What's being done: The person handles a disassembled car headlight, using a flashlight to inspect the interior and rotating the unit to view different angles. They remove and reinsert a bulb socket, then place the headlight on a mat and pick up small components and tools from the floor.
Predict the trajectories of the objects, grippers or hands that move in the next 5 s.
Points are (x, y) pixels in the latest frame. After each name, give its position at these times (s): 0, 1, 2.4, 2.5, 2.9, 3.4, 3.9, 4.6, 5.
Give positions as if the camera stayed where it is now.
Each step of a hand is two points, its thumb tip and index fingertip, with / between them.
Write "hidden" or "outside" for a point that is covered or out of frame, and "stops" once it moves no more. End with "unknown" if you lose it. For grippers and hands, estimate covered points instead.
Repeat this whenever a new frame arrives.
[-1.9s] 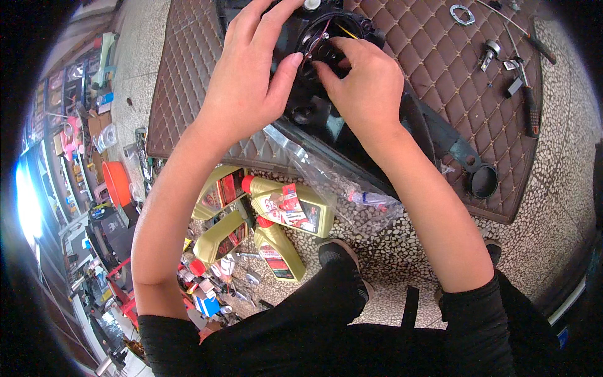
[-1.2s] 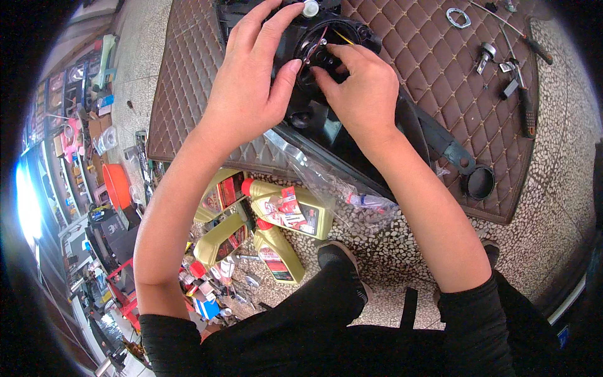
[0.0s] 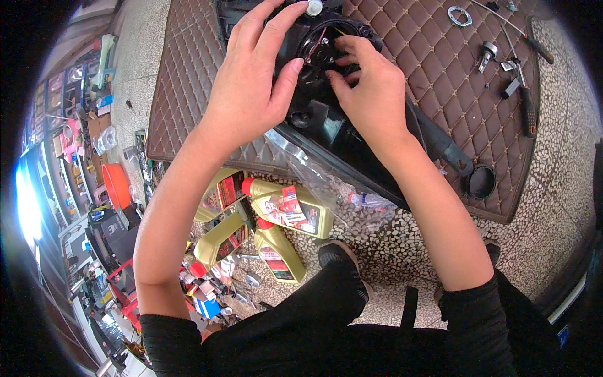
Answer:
right hand: (331, 74)/(342, 46) (317, 71)/(338, 52) (323, 72)/(333, 47) (323, 73)/(332, 45) (318, 73)/(332, 41) (322, 69)/(338, 43) (336, 69)/(349, 41) (339, 93)/(342, 86) (329, 94)/(329, 77)

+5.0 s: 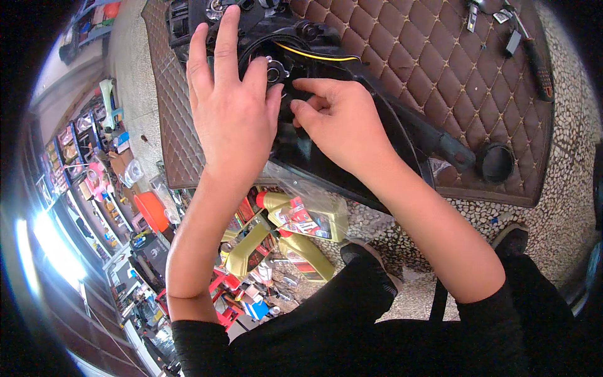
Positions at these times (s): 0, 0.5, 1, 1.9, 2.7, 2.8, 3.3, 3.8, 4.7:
black car headlight assembly: (294, 104) (292, 105) (293, 104) (292, 106) (282, 108) stops
round black bulb socket: (273, 73) (273, 73) (274, 72) (272, 75) (275, 72) (277, 72) (321, 85) (298, 168) (274, 189)
left hand: (275, 83)/(268, 60) (271, 86)/(260, 71) (281, 82)/(265, 72) (276, 89)/(264, 66) (231, 81)/(251, 56) (230, 82)/(254, 56) (225, 79)/(245, 53) (300, 200)/(288, 149) (277, 209)/(262, 178)
right hand: (296, 108)/(296, 88) (289, 117)/(288, 83) (301, 112)/(300, 84) (297, 112)/(297, 67) (276, 90)/(294, 77) (277, 90)/(296, 77) (323, 104)/(331, 75) (311, 172)/(309, 175) (300, 187)/(291, 171)

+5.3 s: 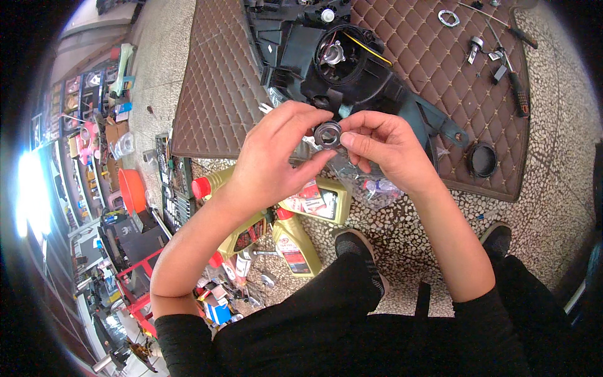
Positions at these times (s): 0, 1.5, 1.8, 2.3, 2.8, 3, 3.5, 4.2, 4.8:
round black bulb socket: (329, 135) (332, 152) (342, 146) (351, 147) (360, 152) (362, 157) (352, 155) (346, 140) (351, 132)
left hand: (323, 152)/(327, 114) (318, 149)/(332, 125) (326, 160)/(337, 119) (332, 168)/(340, 133) (339, 177)/(349, 137) (340, 175)/(350, 140) (335, 169)/(345, 144) (317, 150)/(331, 121) (328, 141)/(336, 115)
right hand: (345, 139)/(336, 132) (356, 132)/(339, 151) (365, 132)/(340, 139) (377, 137)/(340, 136) (388, 148)/(339, 135) (388, 155)/(339, 140) (384, 151)/(342, 124) (356, 165)/(345, 123) (357, 157)/(357, 110)

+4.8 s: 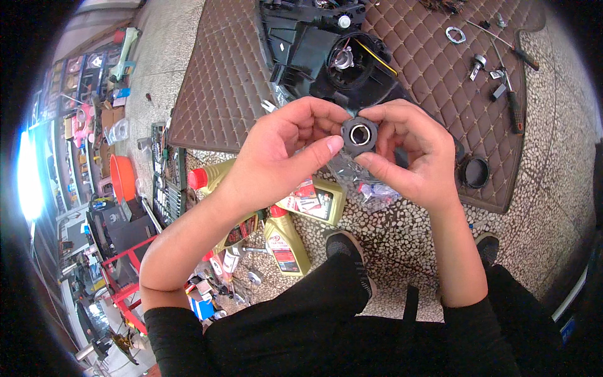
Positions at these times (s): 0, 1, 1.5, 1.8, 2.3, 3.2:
round black bulb socket: (359, 135) (353, 150) (353, 150) (353, 150) (340, 131) (350, 65)
left hand: (337, 141)/(346, 117) (335, 166)/(341, 124) (334, 168)/(342, 127) (338, 173)/(344, 127) (334, 158)/(330, 111) (308, 97)/(300, 63)
right hand: (362, 159)/(366, 114) (374, 162)/(370, 126) (372, 147)/(377, 147) (374, 148)/(373, 146) (356, 160)/(365, 118) (348, 79)/(361, 62)

